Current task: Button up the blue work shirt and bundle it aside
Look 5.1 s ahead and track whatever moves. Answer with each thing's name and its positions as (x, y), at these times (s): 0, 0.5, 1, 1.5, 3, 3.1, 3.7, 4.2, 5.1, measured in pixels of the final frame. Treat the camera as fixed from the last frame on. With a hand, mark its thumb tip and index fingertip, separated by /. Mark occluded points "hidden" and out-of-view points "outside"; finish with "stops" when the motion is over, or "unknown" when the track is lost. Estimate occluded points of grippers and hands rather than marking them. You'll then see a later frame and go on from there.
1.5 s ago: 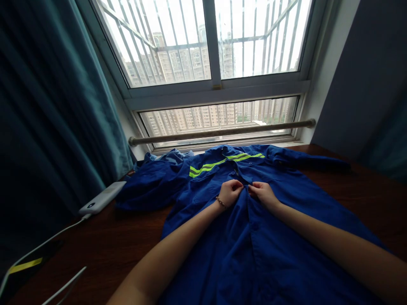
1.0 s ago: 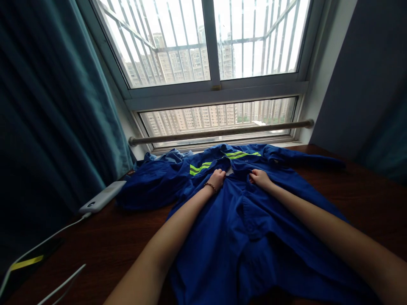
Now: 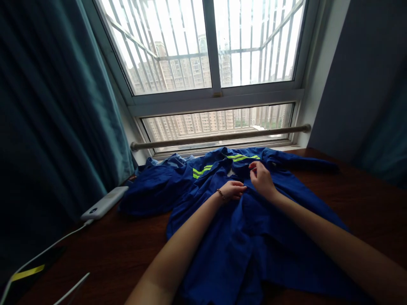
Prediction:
blue work shirt with neon stripes: (245, 202) (245, 204) (248, 207) (249, 206) stops
left hand: (248, 188)/(245, 189) (249, 194)/(244, 194) (250, 192)/(246, 192) (249, 195)/(250, 189) (255, 197)/(251, 190) (256, 198)/(251, 191) (248, 192)/(247, 187) (252, 189)/(250, 186) (249, 191)/(246, 188)
right hand: (254, 172)/(251, 167) (252, 198)/(246, 196) (252, 195)/(252, 199) (252, 191)/(251, 193) (254, 189)/(254, 193) (253, 189)/(253, 193) (260, 182)/(259, 184) (269, 176)/(268, 178) (253, 193)/(254, 196)

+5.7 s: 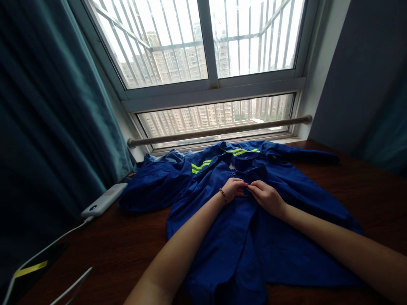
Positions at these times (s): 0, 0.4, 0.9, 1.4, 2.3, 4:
left hand: (249, 185)/(244, 184) (250, 183)/(244, 184) (253, 189)/(252, 182) (254, 189)/(253, 186) (253, 187)/(252, 188) (267, 213)/(262, 189)
right hand: (252, 191)/(248, 189) (252, 192)/(253, 195) (255, 183)/(253, 184) (253, 185)/(254, 186) (254, 183)/(255, 185) (280, 164)/(276, 167)

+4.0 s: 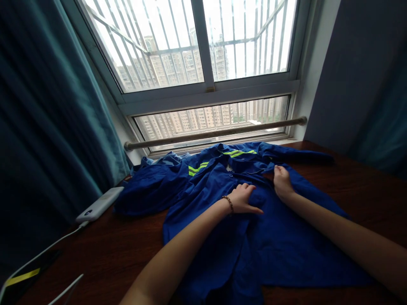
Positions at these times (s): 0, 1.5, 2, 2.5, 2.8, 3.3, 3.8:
blue work shirt with neon stripes: (249, 205) (243, 208) (238, 201) (232, 219) (231, 225) (146, 164) hidden
left hand: (262, 214)/(258, 190) (224, 206)/(223, 206) unknown
right hand: (275, 165)/(272, 168) (268, 171)/(270, 173) (285, 181)/(285, 180) (249, 203)/(235, 207) (247, 207)/(237, 210) (274, 160)/(270, 167) (246, 195)/(246, 204)

